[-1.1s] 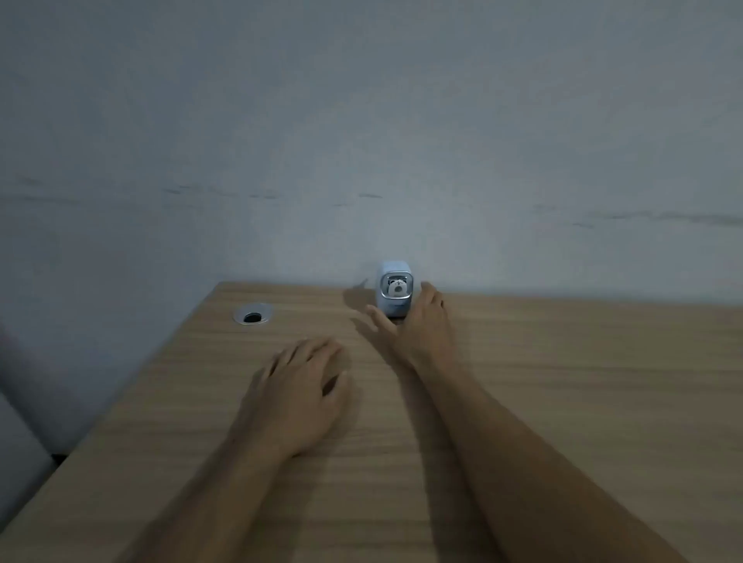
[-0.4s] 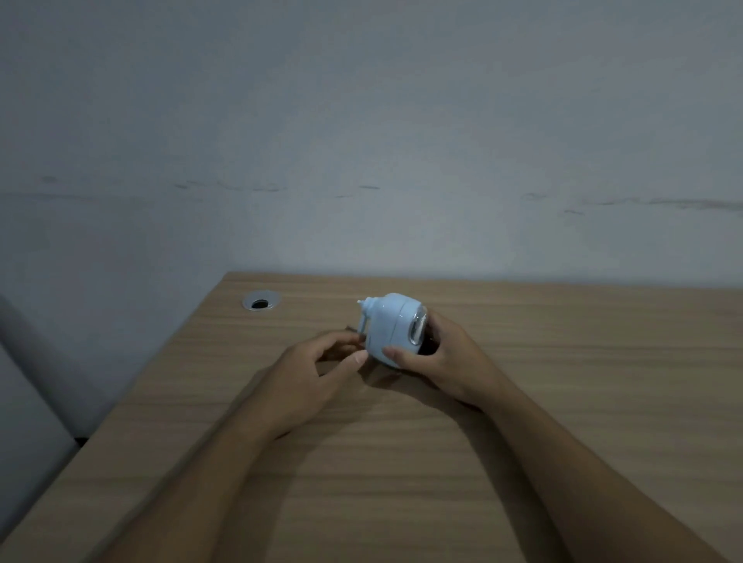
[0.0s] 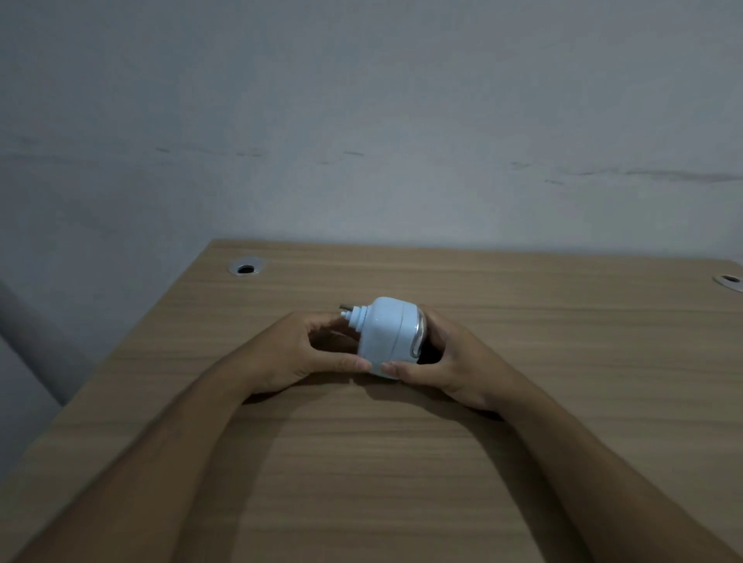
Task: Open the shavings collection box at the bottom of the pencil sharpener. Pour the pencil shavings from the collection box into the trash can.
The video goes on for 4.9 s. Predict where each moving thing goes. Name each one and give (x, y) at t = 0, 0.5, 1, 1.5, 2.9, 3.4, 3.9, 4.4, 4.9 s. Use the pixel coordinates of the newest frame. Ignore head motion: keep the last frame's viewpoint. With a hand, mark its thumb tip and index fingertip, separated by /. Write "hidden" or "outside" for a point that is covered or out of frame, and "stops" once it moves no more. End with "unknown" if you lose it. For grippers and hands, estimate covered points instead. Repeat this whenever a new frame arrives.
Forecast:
light blue pencil sharpener: (390, 334) (393, 360) (407, 397) stops
small translucent blue shavings collection box: hidden hidden (320, 463) (291, 510) outside outside outside outside outside
left hand: (361, 365)/(373, 327) (365, 397)/(374, 353) (296, 507)/(291, 423) outside/(265, 469) outside outside outside outside outside
right hand: (391, 367)/(389, 308) (398, 396)/(391, 332) (416, 450)/(409, 373) (417, 494)/(446, 355) outside outside outside outside outside

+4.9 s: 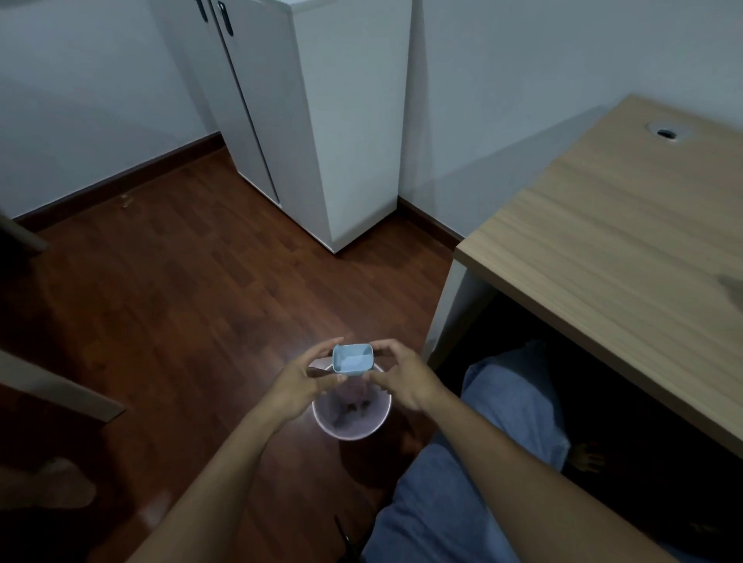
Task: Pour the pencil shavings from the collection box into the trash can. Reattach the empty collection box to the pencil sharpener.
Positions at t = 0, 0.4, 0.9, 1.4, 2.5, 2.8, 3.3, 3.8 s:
small translucent blue shavings collection box: (353, 359) (376, 281) (600, 217) outside hidden hidden hidden hidden
left hand: (345, 381)/(345, 341) (369, 301)/(366, 259) (580, 235)/(589, 197) outside outside outside outside outside
right hand: (361, 379)/(363, 351) (396, 293)/(402, 265) outside outside outside outside outside outside

